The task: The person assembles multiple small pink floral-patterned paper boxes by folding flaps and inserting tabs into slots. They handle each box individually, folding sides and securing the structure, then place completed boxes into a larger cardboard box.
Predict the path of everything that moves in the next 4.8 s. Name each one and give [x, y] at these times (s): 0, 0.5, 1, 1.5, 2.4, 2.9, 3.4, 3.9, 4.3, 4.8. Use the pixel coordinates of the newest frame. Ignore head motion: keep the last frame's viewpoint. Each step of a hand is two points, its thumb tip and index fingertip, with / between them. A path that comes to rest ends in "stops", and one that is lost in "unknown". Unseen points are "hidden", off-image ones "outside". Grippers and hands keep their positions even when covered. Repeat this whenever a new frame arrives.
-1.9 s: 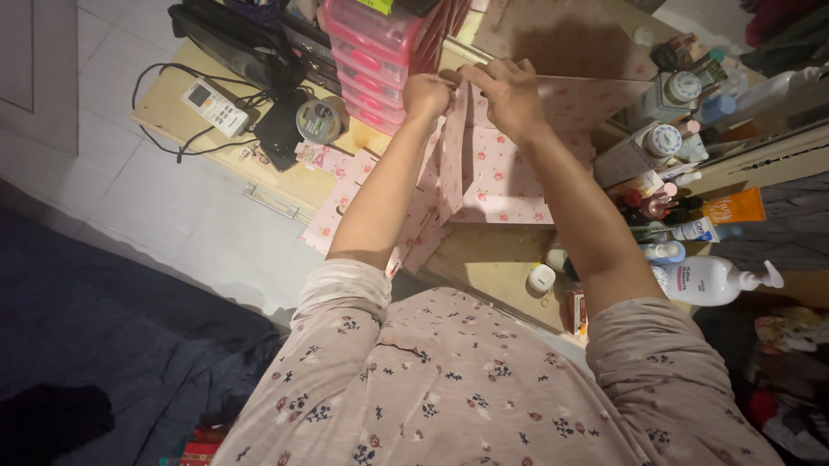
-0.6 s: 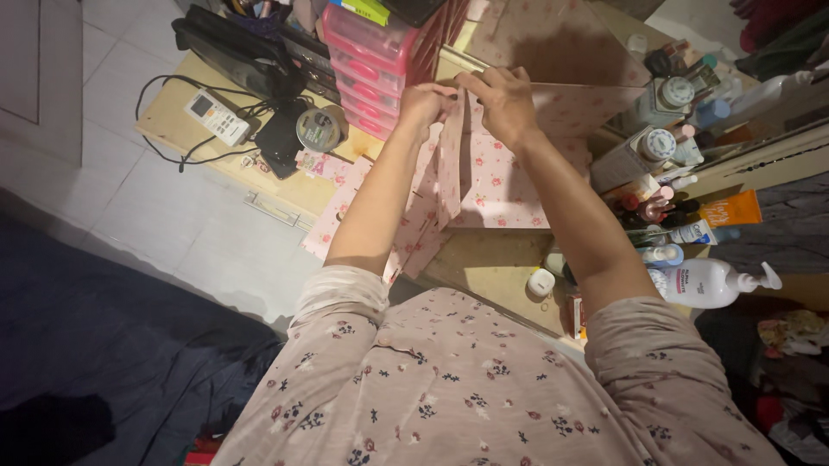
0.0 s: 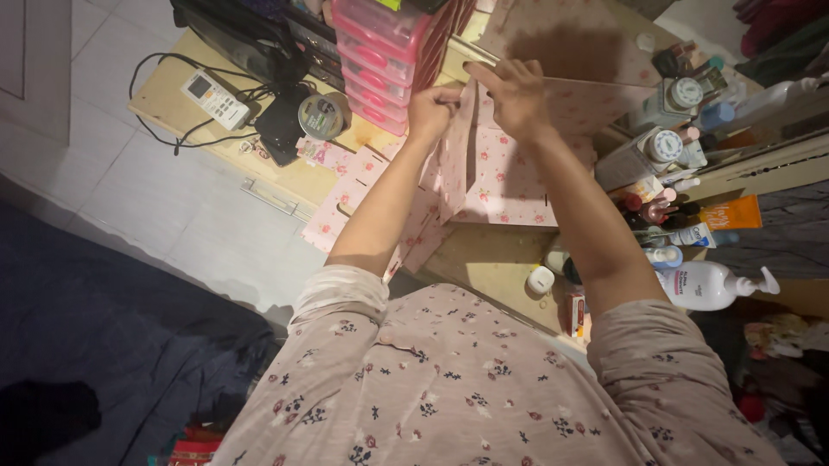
pink floral partly assembled box: [510, 145] [504, 147] [510, 144] [515, 138] [517, 136] [511, 134] [519, 129] stops
left hand: [449, 109]/[460, 93] [384, 158]/[381, 157] [384, 175]/[385, 167] [421, 141]/[422, 137] [430, 132]/[436, 126] [429, 135]/[435, 131] [433, 133]/[440, 128] [435, 132]/[438, 127] [432, 133]/[436, 123] [432, 131]/[438, 118]
right hand: [500, 88]/[472, 68] [500, 101]/[494, 69] [495, 169]/[490, 162] [496, 211]/[487, 214] [491, 199]/[485, 196] stops

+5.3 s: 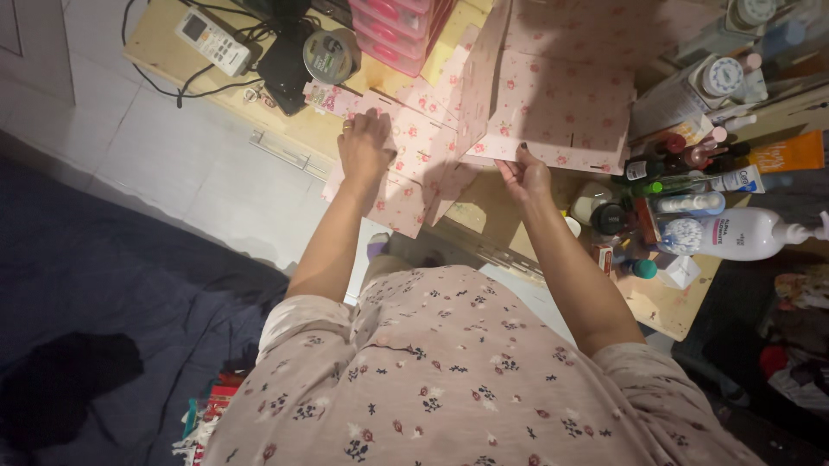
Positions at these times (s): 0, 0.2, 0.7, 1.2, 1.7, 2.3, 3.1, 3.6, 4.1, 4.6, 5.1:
pink floral partly assembled box: [557, 75] [556, 73] [558, 68] [553, 68] [552, 60] [551, 62] [558, 62] [563, 69] [551, 41] stops
pink floral panel with long slot: [392, 166] [391, 162] [386, 152] [386, 152] [386, 152] [386, 152] [386, 152] [415, 165] [430, 177] [439, 169] [448, 167]
left hand: [387, 149]/[386, 119] [397, 141]/[394, 118] [423, 113]/[424, 105] [459, 117]/[462, 112] [459, 128]/[463, 121] [460, 136]/[465, 124] [415, 133]/[421, 118] [427, 148]/[430, 147] [413, 114]/[409, 108] [394, 148]/[389, 133] [397, 146]/[393, 137]
right hand: [522, 150]/[514, 146] [522, 146]/[515, 144] [518, 145]/[512, 140] [512, 143]/[508, 140] [514, 138]/[507, 135] [515, 138]/[508, 135] [517, 135]/[513, 131] [499, 135]/[494, 128] [487, 163]/[483, 162] [476, 211]/[486, 206] [467, 205]/[474, 201]

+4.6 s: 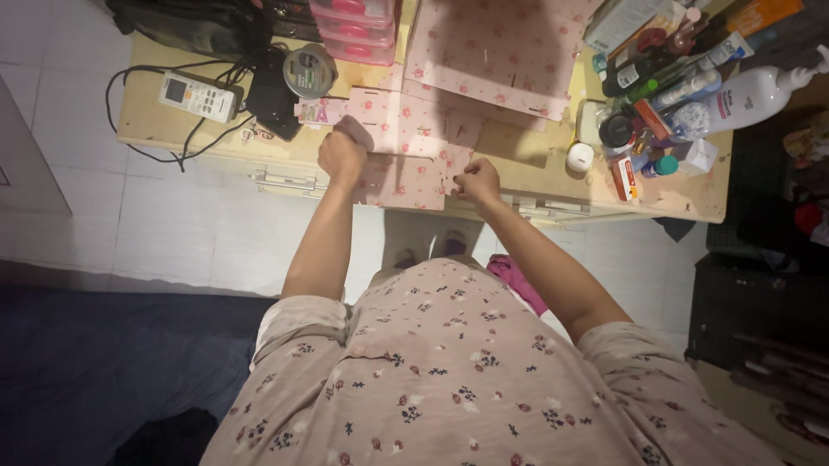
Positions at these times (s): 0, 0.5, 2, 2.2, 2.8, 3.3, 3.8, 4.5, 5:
pink floral panel with long slot: [402, 150] [410, 145] [491, 39] [478, 44] [461, 19] stops
small pink floral tabbed panel: [462, 140] [462, 140] [462, 140] [462, 140] [462, 140] [411, 72] [414, 84] [426, 103] [427, 83]
left hand: [356, 145]/[347, 132] [359, 142]/[353, 135] [336, 87]/[342, 80] [337, 79]/[341, 75] [363, 101]/[351, 100] [363, 115]/[364, 121] [364, 114]/[361, 97] [382, 128]/[380, 115] [399, 116]/[401, 114]
right hand: [457, 179]/[465, 171] [445, 176]/[451, 170] [529, 102]/[532, 89] [519, 89]/[521, 81] [490, 122]/[487, 125] [434, 150]/[434, 145] [476, 137]/[476, 137] [485, 143]/[487, 141] [479, 140]/[478, 136]

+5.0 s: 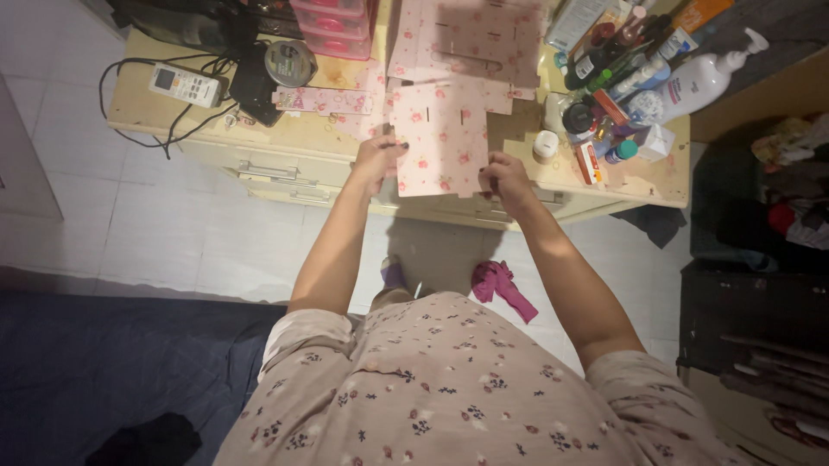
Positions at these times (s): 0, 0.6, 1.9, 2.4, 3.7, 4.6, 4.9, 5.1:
pink floral partly assembled box: [466, 28] [466, 28] [466, 28] [466, 28] [501, 7] [500, 8] [496, 10] [493, 11]
pink floral panel with long slot: [469, 57] [469, 57] [570, 83] [681, 75] [649, 51] [662, 50] [661, 52] [665, 62]
small pink floral tabbed panel: [440, 140] [488, 139] [397, 145] [389, 139] [371, 135] stops
left hand: [403, 145]/[405, 142] [422, 111]/[416, 107] [354, 111]/[348, 105] [345, 84]/[340, 85] [500, 86]/[502, 83] [503, 89]/[505, 86] [502, 90]/[505, 87] [504, 90]/[500, 92]
right hand: [484, 171]/[482, 167] [530, 155]/[524, 149] [623, 97]/[621, 102] [761, 33]/[760, 32] outside outside outside [734, 3]/[728, 12]

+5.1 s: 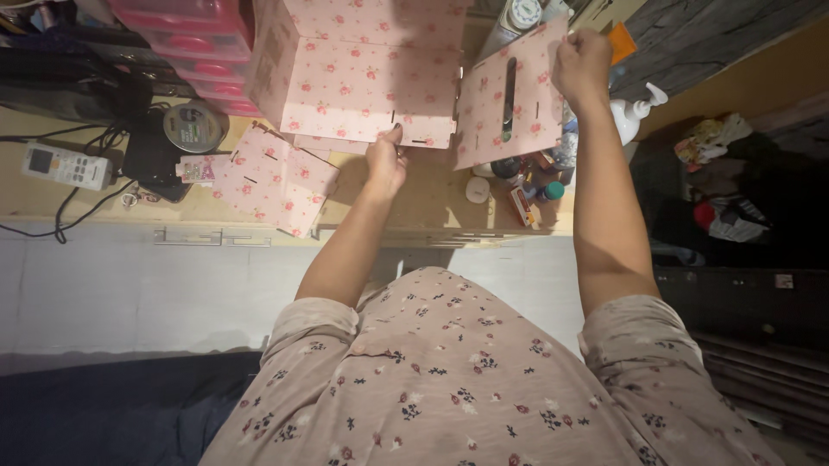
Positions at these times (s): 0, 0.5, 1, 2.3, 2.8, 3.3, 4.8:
pink floral partly assembled box: [367, 58] [366, 60] [373, 62] [367, 47] [377, 43] [377, 55] [392, 24]
pink floral panel with long slot: [510, 97] [508, 96] [511, 96] hidden hidden outside outside
left hand: [399, 127]/[396, 129] [399, 129]/[398, 128] [402, 132]/[402, 129] [361, 74]/[375, 70] [340, 45]/[345, 76] outside outside

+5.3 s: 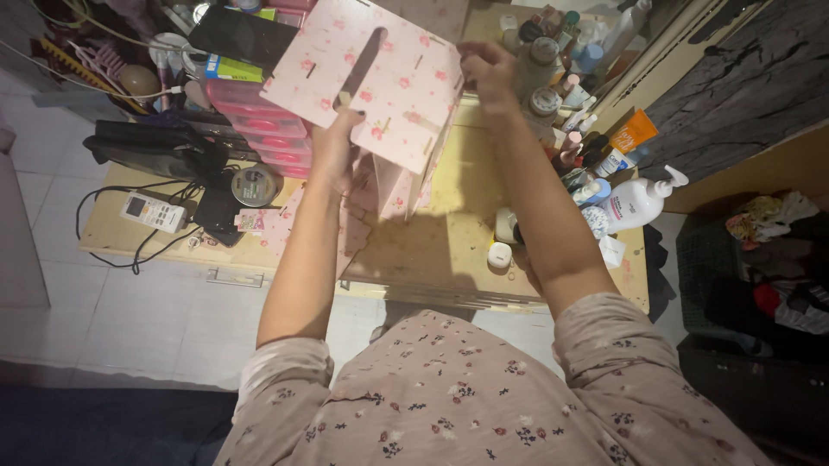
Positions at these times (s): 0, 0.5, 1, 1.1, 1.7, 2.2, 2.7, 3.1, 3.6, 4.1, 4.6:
pink floral partly assembled box: [402, 175] [394, 190] [390, 209] [387, 212] [375, 215] [383, 226] [391, 223] [387, 228] [394, 232] [421, 217] [421, 217]
pink floral panel with long slot: [363, 75] [363, 92] [362, 110] [362, 111] [392, 117] [400, 128] [392, 137] [393, 139] [401, 140] [422, 165] [422, 124]
left hand: [357, 115]/[360, 104] [362, 133]/[364, 118] [366, 175]/[372, 140] [366, 158]/[366, 125] [342, 78]/[339, 70] [319, 63]/[339, 58] [323, 82]/[334, 68] [335, 84]/[343, 70] [357, 91]/[352, 76] [410, 136]/[397, 132] [431, 138]/[431, 128]
right hand: [466, 60]/[462, 47] [449, 59]/[445, 52] [425, 57]/[423, 57] [423, 58]/[421, 58] [447, 64]/[442, 56] [444, 68]/[438, 61] [439, 80]/[433, 68] [440, 87]/[435, 70] [433, 143]/[437, 96] [527, 241]/[523, 237] [528, 250]/[528, 250]

